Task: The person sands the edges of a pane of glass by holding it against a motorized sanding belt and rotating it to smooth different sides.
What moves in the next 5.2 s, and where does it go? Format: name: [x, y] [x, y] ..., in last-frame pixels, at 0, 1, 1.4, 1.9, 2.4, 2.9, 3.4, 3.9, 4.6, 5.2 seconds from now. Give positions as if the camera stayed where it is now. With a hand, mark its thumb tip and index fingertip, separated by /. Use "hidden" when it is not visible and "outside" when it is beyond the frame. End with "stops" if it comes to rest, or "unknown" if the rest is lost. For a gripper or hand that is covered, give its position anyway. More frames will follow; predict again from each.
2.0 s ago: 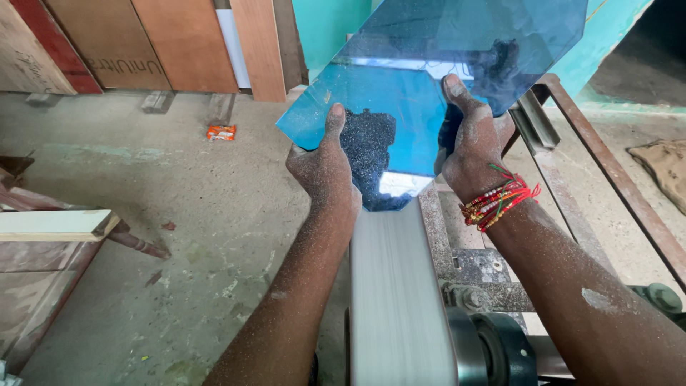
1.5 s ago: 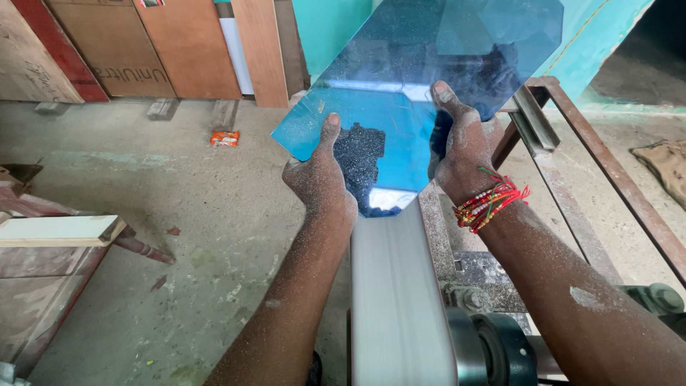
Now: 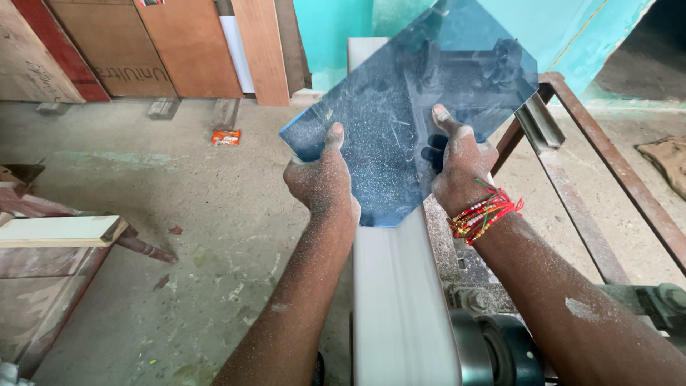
blue-tinted glass pane: [411, 109] [426, 108] [444, 136] [449, 133] [402, 145] [355, 148] [329, 152] [317, 151] [357, 133] [436, 135]
left hand: [336, 129]/[321, 135] [331, 107]/[323, 114] [355, 119]/[343, 132] [359, 113]/[334, 132] [320, 118]/[298, 134] [273, 121]/[253, 135] [253, 121]/[233, 135] [240, 121]/[223, 137] [275, 100]/[251, 111] [349, 105]/[331, 124]
right hand: [438, 110]/[439, 125] [570, 78]/[607, 79] [530, 106]/[539, 122] [532, 109]/[538, 123] [495, 126]/[491, 125] [452, 134]/[445, 141] [426, 138]/[422, 140] [415, 137]/[413, 144] [461, 126]/[456, 135] [543, 120]/[533, 121]

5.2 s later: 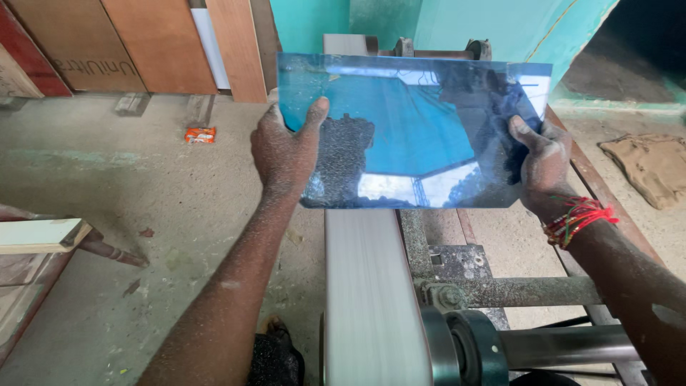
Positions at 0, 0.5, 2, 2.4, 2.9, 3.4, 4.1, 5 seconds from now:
blue-tinted glass pane: [413, 133] [452, 134] [296, 122] [316, 126] [430, 139] [416, 64] [333, 72] [333, 94]
left hand: [325, 101]/[308, 120] [368, 104]/[346, 119] [187, 97]/[177, 116] [214, 97]/[206, 115] [334, 111]/[321, 127] [210, 70]/[301, 75] [327, 80]/[310, 90] [317, 103]/[291, 119]
right hand: [514, 119]/[505, 119] [552, 124]/[546, 140] [404, 104]/[408, 126] [420, 114]/[420, 132] [533, 120]/[528, 131] [548, 94]/[530, 100] [454, 79]/[450, 89] [425, 106]/[425, 109]

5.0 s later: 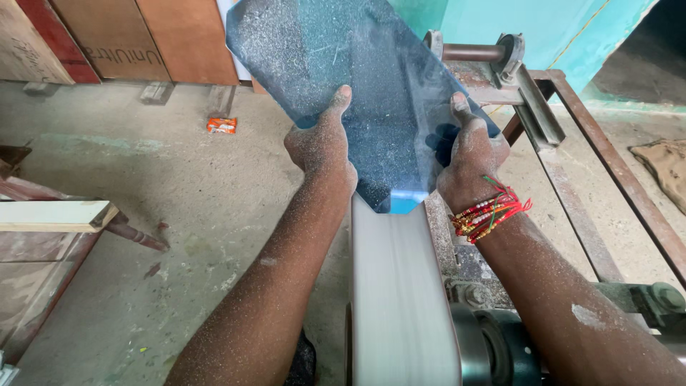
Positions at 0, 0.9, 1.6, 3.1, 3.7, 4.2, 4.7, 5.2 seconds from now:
blue-tinted glass pane: [362, 84] [362, 67] [355, 72] [331, 52] [293, 62] [280, 104] [292, 181] [315, 57]
left hand: [346, 93]/[318, 109] [347, 81]/[325, 83] [342, 88]/[318, 92] [279, 83]/[316, 91] [271, 114]/[285, 102] [284, 133]/[291, 105] [294, 152]/[329, 140] [275, 99]/[294, 119]
right hand: [456, 98]/[456, 101] [479, 81]/[476, 96] [464, 88]/[462, 92] [523, 79]/[503, 53] [548, 111]/[507, 72] [516, 116]/[493, 106] [488, 135]/[482, 135] [562, 84]/[501, 78]

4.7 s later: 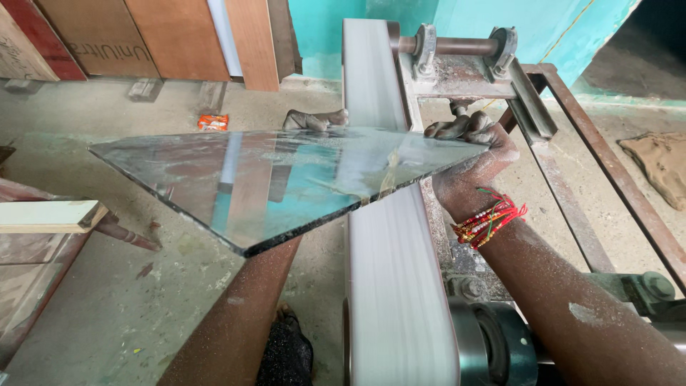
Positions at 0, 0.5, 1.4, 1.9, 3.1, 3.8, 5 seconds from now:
blue-tinted glass pane: [284, 177] [305, 50] [412, 61] [419, 69] [367, 81] [350, 80] [400, 79]
left hand: [286, 148]/[321, 136] [266, 93]/[285, 114] [364, 21]/[344, 32] [388, 60]/[328, 68] [337, 83]/[307, 86] [321, 82]/[283, 90] [373, 79]/[317, 81]
right hand: [480, 128]/[475, 128] [553, 75]/[492, 70] [438, 72]/[457, 46] [440, 83]/[450, 83] [392, 102]/[398, 97] [377, 101]/[383, 95] [433, 99]/[431, 95]

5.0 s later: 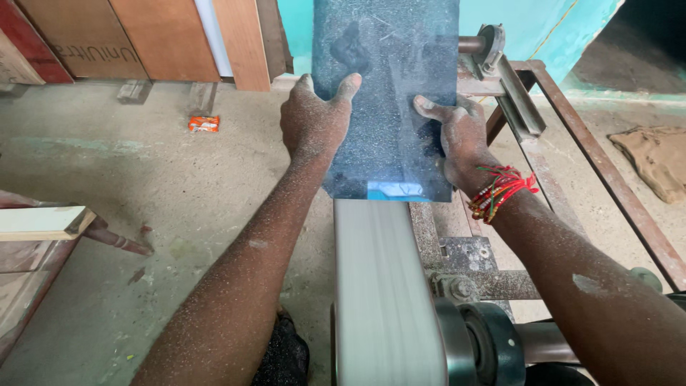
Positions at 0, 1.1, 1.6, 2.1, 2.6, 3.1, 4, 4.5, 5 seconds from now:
blue-tinted glass pane: [386, 80] [315, 69] [326, 90] [394, 88] [378, 63] [324, 61] [398, 83] [396, 16] [390, 80]
left hand: [359, 80]/[304, 84] [288, 66]/[240, 69] [296, 93]/[263, 99] [363, 89]/[329, 101] [335, 61]/[306, 70] [278, 58]/[257, 66] [356, 80]/[321, 89] [421, 38]/[406, 13] [390, 63]/outside
right hand: [418, 100]/[417, 96] [354, 93]/[358, 93] [363, 108]/[373, 111] [427, 107]/[433, 112] [426, 83]/[432, 81] [382, 82]/[387, 81] [444, 98]/[445, 109] [450, 11]/[433, 5] [476, 14]/[452, 31]

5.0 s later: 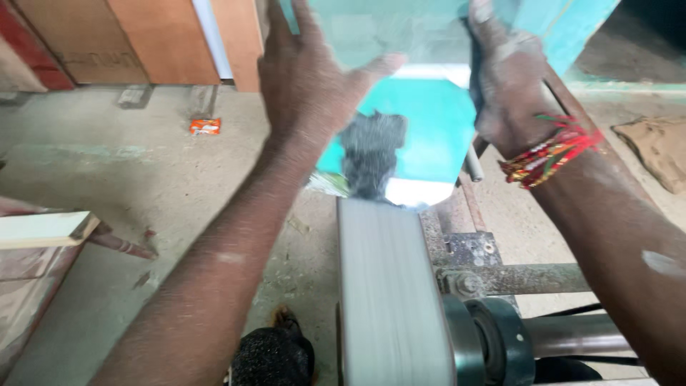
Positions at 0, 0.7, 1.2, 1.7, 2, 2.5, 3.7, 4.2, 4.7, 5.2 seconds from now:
blue-tinted glass pane: [394, 75] [360, 81] [355, 83] [373, 82] [410, 80] [415, 81] [407, 98] [394, 101] [341, 74] [415, 64]
left hand: [395, 57]/outside [337, 70]/[311, 71] [330, 80]/[307, 84] [349, 78]/[322, 82] [385, 74]/[351, 84] [391, 73]/[344, 77] [387, 95]/[351, 103] [371, 100]/[333, 103] [312, 68]/[241, 63] [388, 57]/[321, 52]
right hand: [485, 3]/[459, 22] [391, 49]/[400, 57] [384, 56]/[394, 62] [407, 51]/[411, 58] [442, 51]/[447, 51] [450, 52]/[464, 63] [447, 65]/[471, 87] [437, 71]/[458, 98] [403, 36]/[416, 61] [481, 26]/[492, 62]

